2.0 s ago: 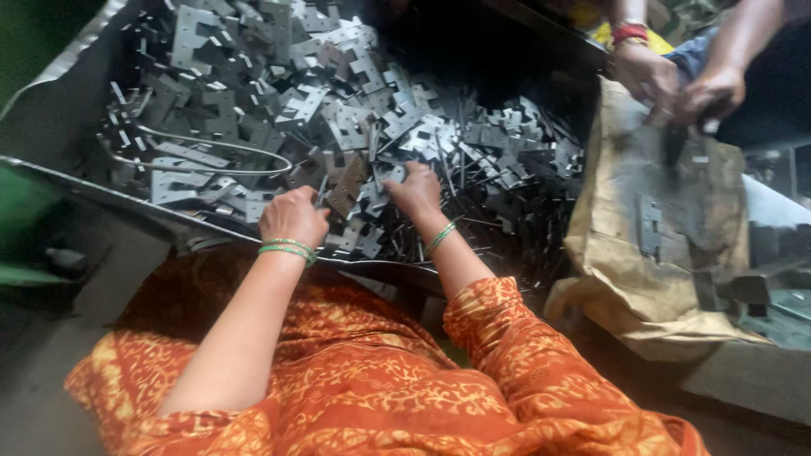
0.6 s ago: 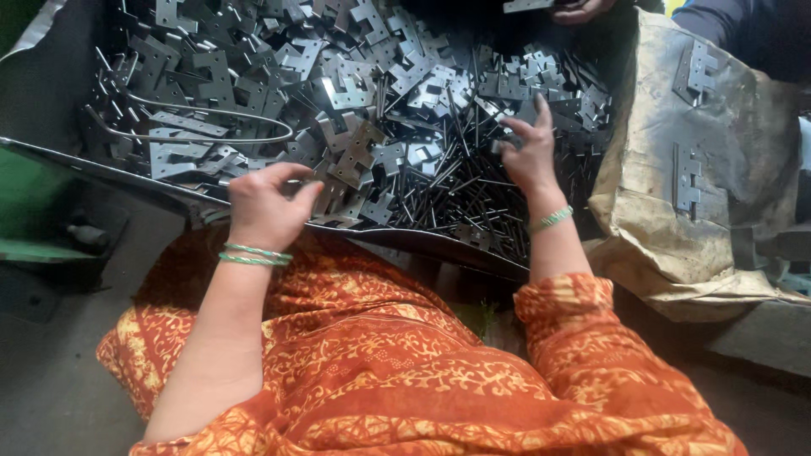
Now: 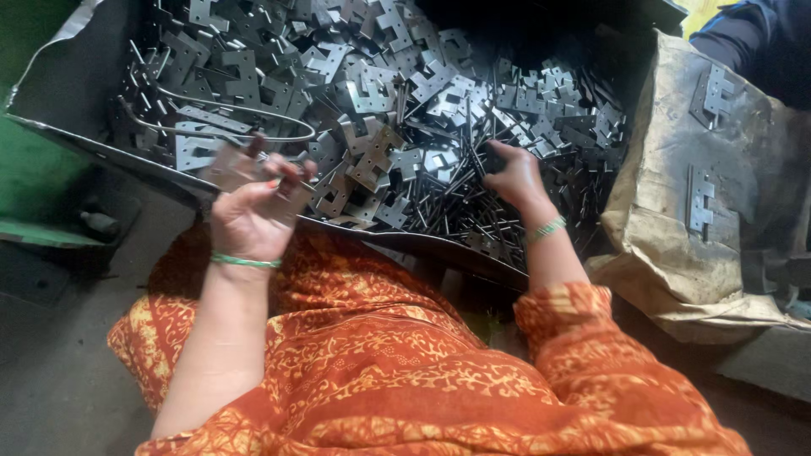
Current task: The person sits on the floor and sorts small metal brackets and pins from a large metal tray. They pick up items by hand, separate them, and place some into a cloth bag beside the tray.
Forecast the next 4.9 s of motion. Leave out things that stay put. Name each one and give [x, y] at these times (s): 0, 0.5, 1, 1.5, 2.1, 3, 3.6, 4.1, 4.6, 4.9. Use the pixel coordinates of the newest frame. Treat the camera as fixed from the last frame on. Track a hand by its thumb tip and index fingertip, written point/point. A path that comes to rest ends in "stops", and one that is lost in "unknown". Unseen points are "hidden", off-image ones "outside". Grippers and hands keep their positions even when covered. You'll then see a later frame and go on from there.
tarnished notched hinge plate: [251, 175] [409, 208] [747, 214] [713, 219] [713, 219] hidden hidden hidden hidden hidden
small steel hinge plate: [492, 157] [418, 209] [766, 227] [734, 245] [734, 245] [734, 245] hidden hidden hidden hidden
notched steel hinge plate: hidden hidden hidden [385, 189] [335, 179] [298, 171] [484, 183] [694, 220] hidden hidden
small steel hinge plate: hidden hidden hidden hidden [408, 178] [507, 179] [507, 192] [743, 240] stops
steel hinge pin: hidden hidden hidden hidden hidden [302, 162] [476, 188] hidden hidden hidden
notched steel hinge plate: hidden hidden hidden hidden hidden hidden hidden [380, 141] [330, 145] [519, 177]
left hand: [271, 182]/[261, 141] [435, 211]/[425, 193] [314, 190]/[305, 176] [364, 199]/[362, 182] [355, 158]/[367, 139] [280, 136]/[297, 137] [449, 207]/[445, 189] [375, 167]/[377, 160] [315, 137]/[311, 104] [417, 207]/[405, 200]
right hand: [490, 177]/[490, 138] [432, 233]/[428, 200] [742, 228]/[769, 212] [564, 207]/[573, 180] [414, 199]/[404, 156] [511, 198]/[506, 172] [506, 205]/[496, 176] [638, 206]/[653, 179] [404, 230]/[385, 229] [537, 177]/[536, 167]

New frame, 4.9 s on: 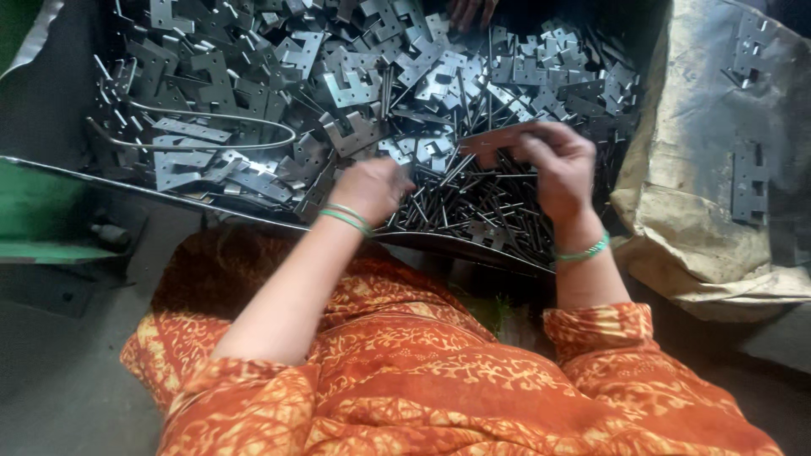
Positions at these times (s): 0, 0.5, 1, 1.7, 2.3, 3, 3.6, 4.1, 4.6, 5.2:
notched steel hinge plate: [504, 142] [551, 146] [426, 204] [573, 188] [727, 170] stops
small steel hinge plate: hidden hidden hidden hidden [407, 142] [429, 178] [467, 179] [473, 167] [494, 156] [465, 166]
notched steel hinge plate: hidden hidden hidden hidden [363, 145] [363, 145] [363, 145] [363, 145] [356, 140] [452, 147]
left hand: [407, 185]/[394, 179] [378, 168]/[376, 163] [412, 161]/[429, 167] [334, 162]/[335, 144] [319, 162]/[327, 137] [335, 163]/[327, 153] [392, 191]/[394, 190] [403, 194]/[404, 194] [375, 152]/[378, 148] [443, 189]/[437, 157]
right hand: [525, 140]/[523, 128] [556, 173]/[558, 139] [436, 217]/[427, 178] [706, 159]/[728, 134] [422, 151]/[420, 144] [444, 186]/[444, 146] [473, 188]/[457, 185] [486, 171]/[491, 148] [512, 169]/[501, 144] [482, 179]/[481, 145]

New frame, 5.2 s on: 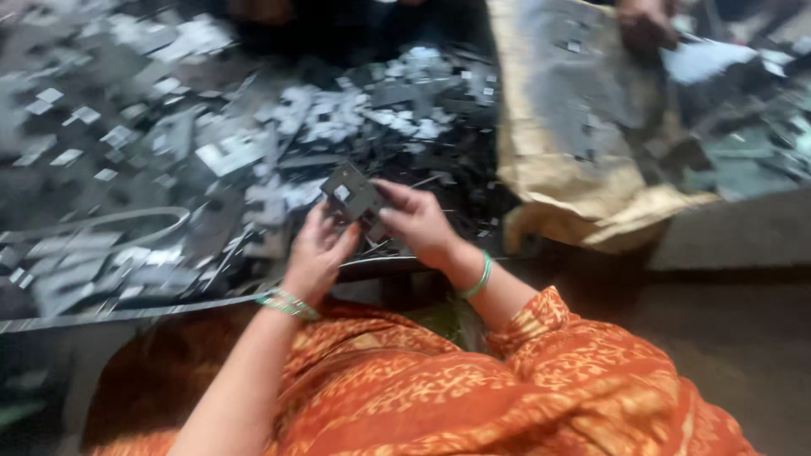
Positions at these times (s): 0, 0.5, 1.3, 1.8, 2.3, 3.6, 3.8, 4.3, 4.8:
small steel hinge plate: [362, 203] [617, 141] [625, 154] hidden hidden hidden hidden hidden hidden
notched steel hinge plate: [347, 190] [607, 137] [598, 144] hidden hidden hidden hidden hidden hidden
notched steel hinge plate: hidden [259, 205] [209, 204] [430, 191] [316, 233] [587, 133] stops
notched steel hinge plate: hidden hidden hidden hidden hidden [249, 236] [240, 232] [419, 187] [403, 182]
notched steel hinge plate: hidden hidden hidden hidden hidden hidden hidden [357, 216] [292, 221]
left hand: [352, 229]/[341, 201] [291, 225]/[285, 193] [251, 219]/[238, 180] [347, 236]/[362, 226] [284, 208]/[311, 199] [238, 239]/[240, 235] [194, 240]/[211, 218] [344, 226]/[348, 223] [304, 187]/[312, 178]
right hand: [385, 208]/[375, 179] [617, 146]/[616, 118] [432, 182]/[434, 168] [439, 167]/[439, 143] [350, 233]/[342, 204] [430, 183]/[444, 166] [446, 175]/[445, 153] [431, 201]/[427, 181] [412, 200]/[410, 166]

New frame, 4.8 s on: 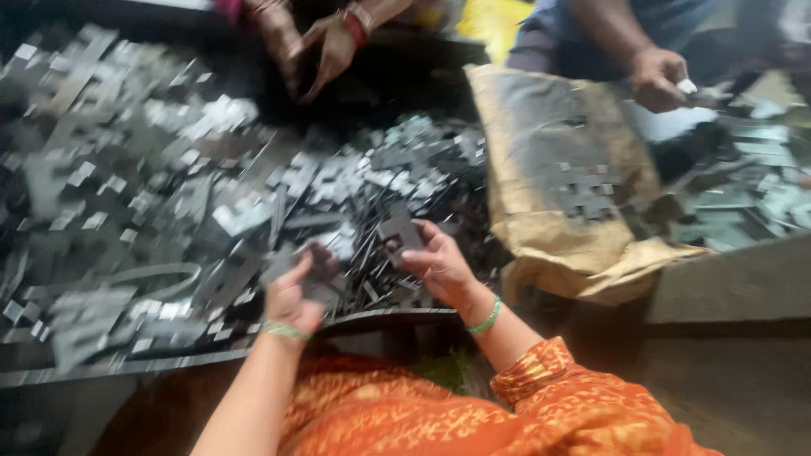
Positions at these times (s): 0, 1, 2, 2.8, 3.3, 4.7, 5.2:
notched steel hinge plate: [402, 234] [543, 171] [546, 178] hidden hidden hidden hidden
notched steel hinge plate: [302, 276] [551, 178] [568, 185] hidden hidden hidden hidden
notched steel hinge plate: hidden hidden [387, 257] [366, 257] [283, 316] [566, 187] [566, 187]
notched steel hinge plate: hidden hidden hidden [176, 319] [280, 308] [551, 181] [551, 181]
left hand: [309, 242]/[317, 233] [290, 277]/[286, 269] [302, 299]/[301, 299] [173, 286]/[186, 276] [233, 277]/[294, 273] [262, 265]/[240, 225] [306, 301]/[306, 290]
right hand: [410, 249]/[407, 217] [526, 186]/[532, 166] [405, 277]/[403, 259] [377, 262]/[355, 250] [306, 344]/[274, 312] [492, 191]/[486, 175] [332, 251]/[319, 242]

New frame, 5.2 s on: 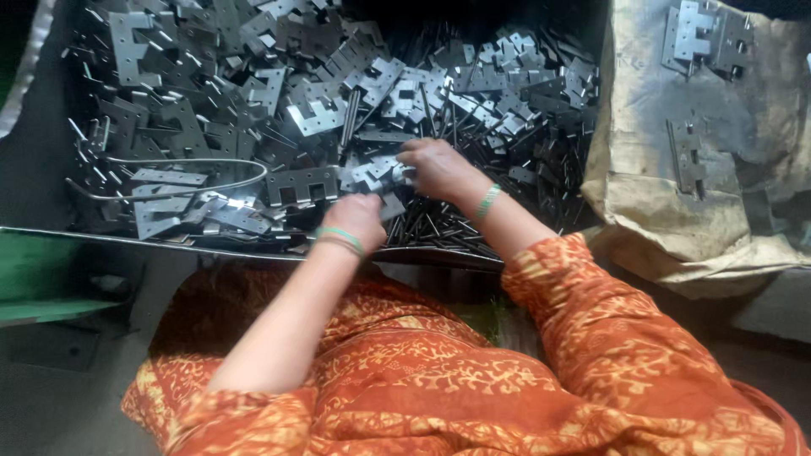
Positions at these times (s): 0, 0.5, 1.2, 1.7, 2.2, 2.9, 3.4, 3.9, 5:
notched steel hinge plate: [387, 206] [382, 199] [337, 217] [446, 172] [547, 162] [705, 146] [705, 146] [705, 146] hidden
small steel hinge plate: [390, 167] [371, 161] [427, 176] [454, 171] [561, 168] [726, 163] [726, 163] [726, 163] hidden
steel hinge pin: hidden hidden [359, 219] [453, 174] hidden hidden hidden hidden hidden
notched steel hinge plate: hidden hidden hidden hidden hidden hidden [341, 178] [222, 215] [452, 158]
small steel hinge plate: hidden hidden hidden hidden hidden [380, 159] [377, 155] [395, 139] [462, 167]
left hand: [370, 219]/[372, 208] [373, 208]/[369, 205] [359, 201]/[362, 183] [384, 185]/[367, 167] [315, 169]/[318, 158] [378, 184]/[358, 183] [375, 193]/[368, 189] [242, 173]/[253, 172] [363, 220]/[352, 201]
right hand: [407, 175]/[397, 162] [402, 152]/[379, 140] [438, 181]/[439, 139] [475, 179]/[462, 151] [684, 136]/[713, 96] [412, 156]/[416, 155] [405, 175]/[394, 141] [437, 137]/[429, 131] [477, 164]/[467, 142]

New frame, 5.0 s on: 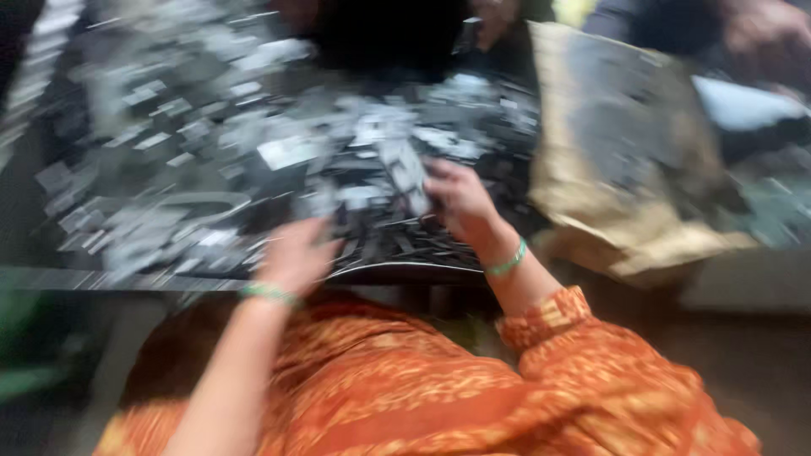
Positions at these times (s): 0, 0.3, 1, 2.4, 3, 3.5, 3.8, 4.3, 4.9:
notched steel hinge plate: [403, 175] [691, 164] [619, 173] [619, 173] hidden hidden hidden hidden hidden
small steel hinge plate: [411, 180] [696, 171] [642, 179] [642, 179] hidden hidden hidden hidden hidden
notched steel hinge plate: hidden hidden [312, 252] [341, 234] [467, 197] [553, 182] [605, 174] hidden hidden
small steel hinge plate: hidden hidden [353, 175] [427, 202] [473, 203] [565, 190] [619, 182] hidden hidden
notched steel hinge plate: hidden hidden hidden hidden hidden [314, 247] [276, 210] hidden hidden
left hand: [334, 248]/[323, 232] [280, 246]/[276, 229] [300, 240]/[294, 240] [339, 213]/[350, 207] [333, 247]/[323, 233] [305, 255]/[310, 237] [289, 230]/[278, 205] [346, 262]/[346, 259] [302, 248]/[304, 237]
right hand: [432, 186]/[421, 168] [671, 165]/[690, 138] [371, 186]/[361, 176] [431, 210]/[429, 174] [477, 200]/[470, 173] [605, 175]/[606, 138] [550, 173]/[546, 146] [339, 222]/[327, 189] [411, 194]/[406, 181]

